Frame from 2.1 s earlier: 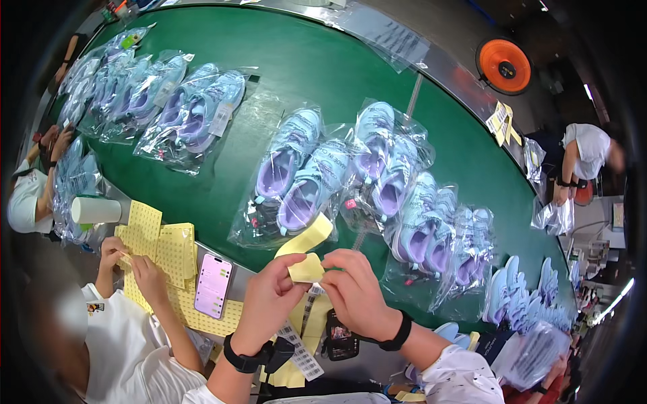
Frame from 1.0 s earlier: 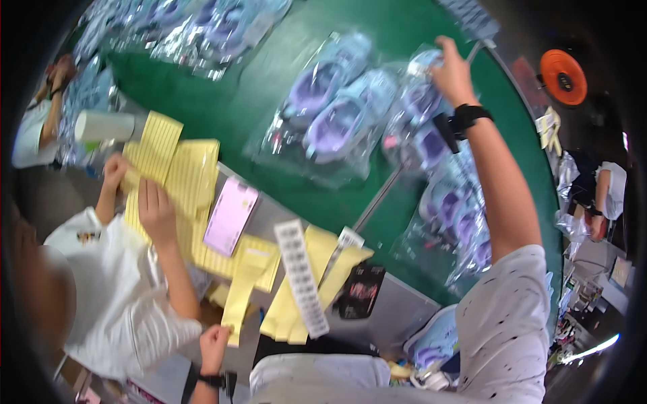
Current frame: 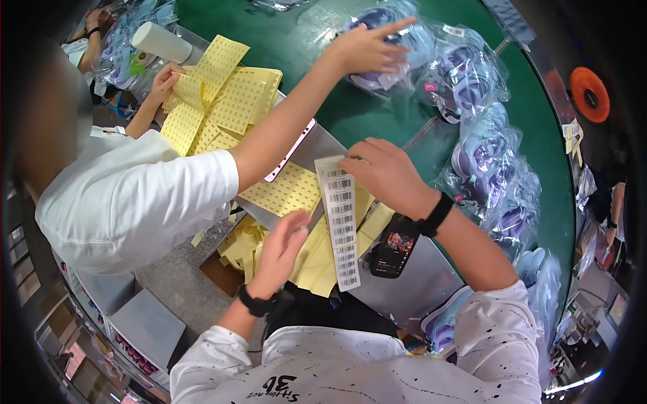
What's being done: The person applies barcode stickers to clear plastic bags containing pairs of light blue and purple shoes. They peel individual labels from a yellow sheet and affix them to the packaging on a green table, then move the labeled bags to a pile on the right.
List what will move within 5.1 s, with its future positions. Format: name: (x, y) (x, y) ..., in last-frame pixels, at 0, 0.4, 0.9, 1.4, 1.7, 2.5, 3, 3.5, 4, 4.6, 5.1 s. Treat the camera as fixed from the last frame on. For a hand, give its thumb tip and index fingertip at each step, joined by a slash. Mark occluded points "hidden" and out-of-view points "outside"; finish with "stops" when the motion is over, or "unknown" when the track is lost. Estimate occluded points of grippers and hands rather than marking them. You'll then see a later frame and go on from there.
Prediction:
barcode sticker strip: (340, 222) (372, 234) (534, 231) (546, 215) (545, 194) (563, 129) (538, 135) (515, 156) (514, 156) (531, 170) (509, 182)
barcode sticker strip: hidden (330, 181) (353, 225) (410, 267) stops
bagged pair of blue shoes: (485, 157) (485, 157) (485, 157) (485, 157) (485, 157) (485, 157) (485, 157) (485, 157) (485, 157) (485, 157) (454, 106)
barcode sticker: hidden hidden hidden hidden hidden hidden (566, 106) (538, 90) (516, 87) (524, 81) (524, 81)
left hand: (303, 230)/(305, 213) (323, 205)/(351, 211) (350, 199)/(352, 190) (458, 191)/(464, 167) (470, 175)/(474, 163) (487, 124)/(491, 91) (477, 128)/(474, 105) (468, 160)/(463, 136) (471, 165)/(466, 142) (479, 169)/(478, 138) (459, 177)/(458, 159)
right hand: (357, 174)/(356, 170) (377, 178)/(376, 185) (479, 194)/(475, 207) (488, 195)/(493, 187) (486, 182)/(495, 172) (508, 117)/(507, 117) (522, 112)/(524, 109) (510, 92)/(512, 91) (494, 89)/(490, 89) (502, 101)/(515, 103) (461, 152)/(477, 137)

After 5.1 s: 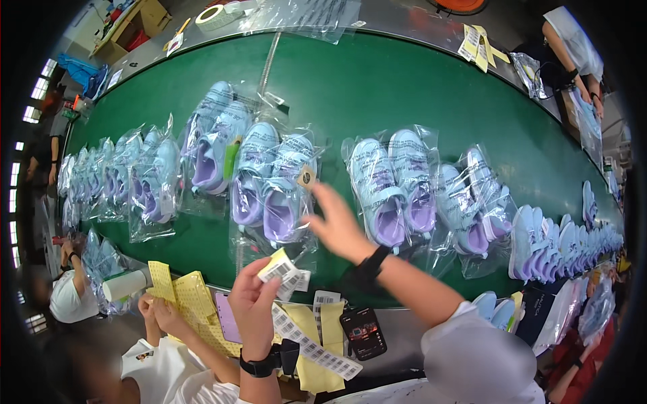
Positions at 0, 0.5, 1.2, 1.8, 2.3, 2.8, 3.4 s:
barcode sticker strip: (284, 274) (305, 263) (315, 260) (319, 261) (361, 301) (383, 271) (403, 252)
left hand: (275, 278)/(269, 261) (306, 270)/(296, 249) (315, 261)/(311, 243) (319, 269)/(301, 245) (355, 319)/(343, 285) (378, 272)/(376, 258) (404, 262)/(388, 232)
right hand: (317, 210)/(325, 178) (330, 147)/(336, 150) (330, 251)/(329, 244) (345, 134)/(350, 135) (388, 139)/(396, 107) (402, 235)/(399, 217) (425, 133)/(425, 131)

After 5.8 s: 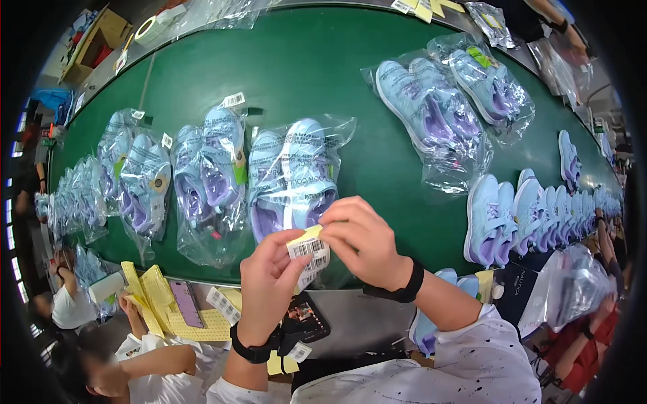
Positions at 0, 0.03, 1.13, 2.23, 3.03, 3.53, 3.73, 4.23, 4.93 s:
barcode sticker strip: (309, 252) (309, 255) (297, 242) (326, 269) (395, 252) (386, 245) (404, 240) (372, 237) (386, 237)
bagged pair of blue shoes: (294, 184) (294, 184) (295, 185) (351, 173) stops
bagged pair of blue shoes: (430, 113) (430, 113) (430, 113) (421, 111) (389, 166) stops
barcode sticker: (306, 246) (307, 245) (375, 98) (392, 122) stops
barcode sticker: hidden hidden hidden hidden hidden hidden (408, 240) (443, 108) (429, 112)
left hand: (307, 251)/(303, 234) (306, 251)/(303, 233) (295, 252)/(278, 225) (316, 273)/(306, 245) (387, 258)/(386, 241) (375, 253)/(375, 232) (393, 252)/(389, 228) (372, 248)/(358, 217) (386, 251)/(372, 217)
right hand: (327, 239)/(328, 229) (326, 239)/(328, 228) (350, 146)/(374, 115) (442, 117)/(450, 98) (412, 250)/(416, 243) (411, 243)/(412, 234) (420, 239)/(424, 233) (440, 108)/(441, 109) (481, 98)/(485, 79)

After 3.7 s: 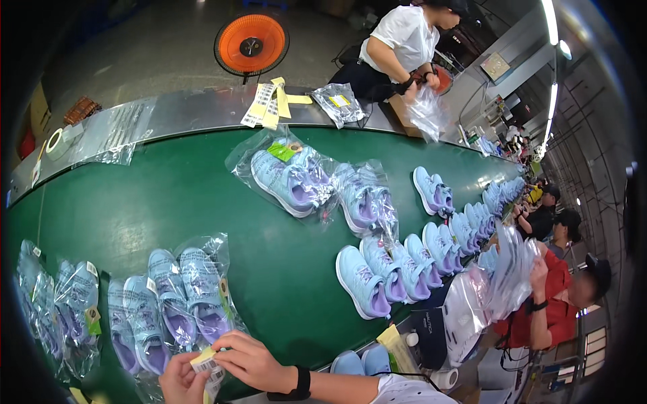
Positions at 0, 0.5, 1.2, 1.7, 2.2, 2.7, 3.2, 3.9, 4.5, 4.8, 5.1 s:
barcode sticker strip: (207, 364) (188, 364) (201, 362) (210, 371) (240, 387) (242, 367) (257, 364) (265, 358) (272, 363) (288, 367) (299, 372)
bagged pair of blue shoes with green tag: (290, 177) (290, 177) (281, 178) (252, 287) (253, 295) stops
bagged pair of blue shoes: (365, 200) (365, 200) (365, 200) (365, 200) (365, 200) (365, 200) (365, 200) (365, 200) (351, 195) (350, 194) (321, 276)
barcode sticker: (205, 365) (223, 232) (209, 243) stops
barcode sticker: hidden hidden hidden hidden hidden (262, 221) (300, 205) (296, 227) (297, 241) stops
left hand: (205, 374)/(195, 355) (192, 373)/(170, 349) (205, 373)/(184, 348) (210, 377)/(203, 363) (238, 388)/(233, 375) (245, 374)/(223, 352) (254, 368)/(236, 347) (263, 364)/(243, 342) (266, 368)/(253, 355) (285, 370)/(276, 357) (291, 375)/(272, 357)
right hand: (219, 362)/(218, 356) (232, 228)/(234, 228) (285, 195)/(282, 175) (240, 330)/(231, 317) (254, 382)/(254, 377) (264, 255)/(267, 223) (295, 223)/(304, 202) (293, 220)/(295, 219) (354, 225)/(357, 209) (353, 202)/(355, 196) (330, 316)/(340, 300)

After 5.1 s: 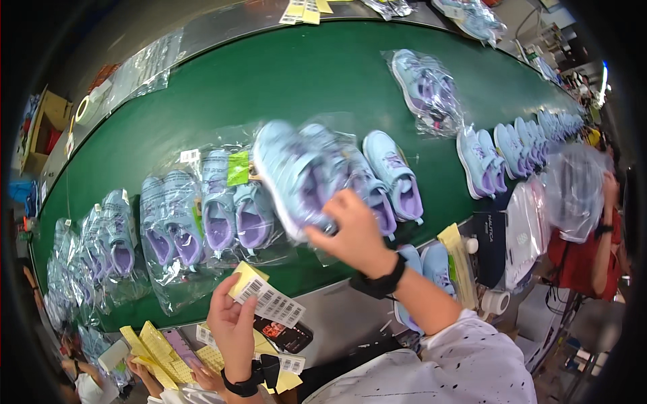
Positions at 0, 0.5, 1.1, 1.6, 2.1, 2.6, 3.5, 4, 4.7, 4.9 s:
barcode sticker strip: (265, 296) (272, 317) (325, 319) (359, 307) (348, 287) (350, 256) (339, 266) (343, 255) (359, 273) (345, 253)
bagged pair of blue shoes: (308, 180) (307, 198) stops
unbagged pair of blue shoes: (382, 182) (372, 179) (461, 269) (474, 246) stops
bagged pair of blue shoes: (427, 89) (427, 89) (427, 89) (427, 89) (427, 89) (427, 89) (427, 89) (427, 89) (427, 89) (409, 96)
barcode sticker: hidden hidden hidden hidden (349, 273) (348, 237) (357, 183) (362, 123) (315, 116) (315, 116)
left hand: (253, 298)/(237, 275) (258, 316)/(242, 290) (314, 323)/(310, 304) (353, 311)/(353, 293) (340, 289)/(339, 274) (350, 258)/(344, 239) (335, 259)/(323, 240) (338, 252)/(325, 235) (358, 268)/(356, 252) (341, 236)/(339, 220)
right hand: (314, 230)/(329, 210) (384, 194)/(389, 181) (478, 279)/(483, 263) (420, 286)/(419, 266) (359, 267)/(359, 260) (363, 237)/(362, 227) (363, 191)/(368, 171) (365, 137)/(368, 127) (356, 136)/(353, 124) (401, 98)/(402, 89)

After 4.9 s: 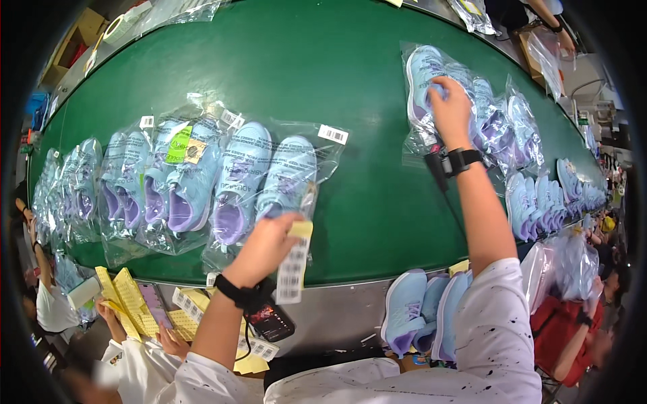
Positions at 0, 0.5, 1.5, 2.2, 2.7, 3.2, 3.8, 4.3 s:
barcode sticker strip: (294, 262) (309, 211) (328, 283) (351, 270) (363, 268) (360, 278) (371, 287) (400, 274)
bagged pair of blue shoes: (265, 187) (251, 156) stops
bagged pair of blue shoes: (437, 93) (408, 111) (349, 144) stops
bagged pair of blue shoes: hidden hidden hidden (498, 187) (498, 187) (493, 186) (418, 165) (401, 165)
barcode sticker: hidden hidden (329, 281) (444, 97) (447, 106) stops
left hand: (295, 240)/(299, 221) (299, 194)/(293, 163) (324, 281)/(316, 254) (341, 264)/(328, 230) (352, 265)/(338, 224) (352, 277)/(350, 257) (360, 281)/(356, 261) (395, 267)/(392, 249)
right hand: (428, 86)/(434, 75) (384, 144)/(395, 128) (347, 276)/(349, 273) (392, 99)/(392, 102) (421, 103)/(427, 90) (468, 225)/(481, 210) (381, 211)/(378, 205) (423, 156)/(432, 143)

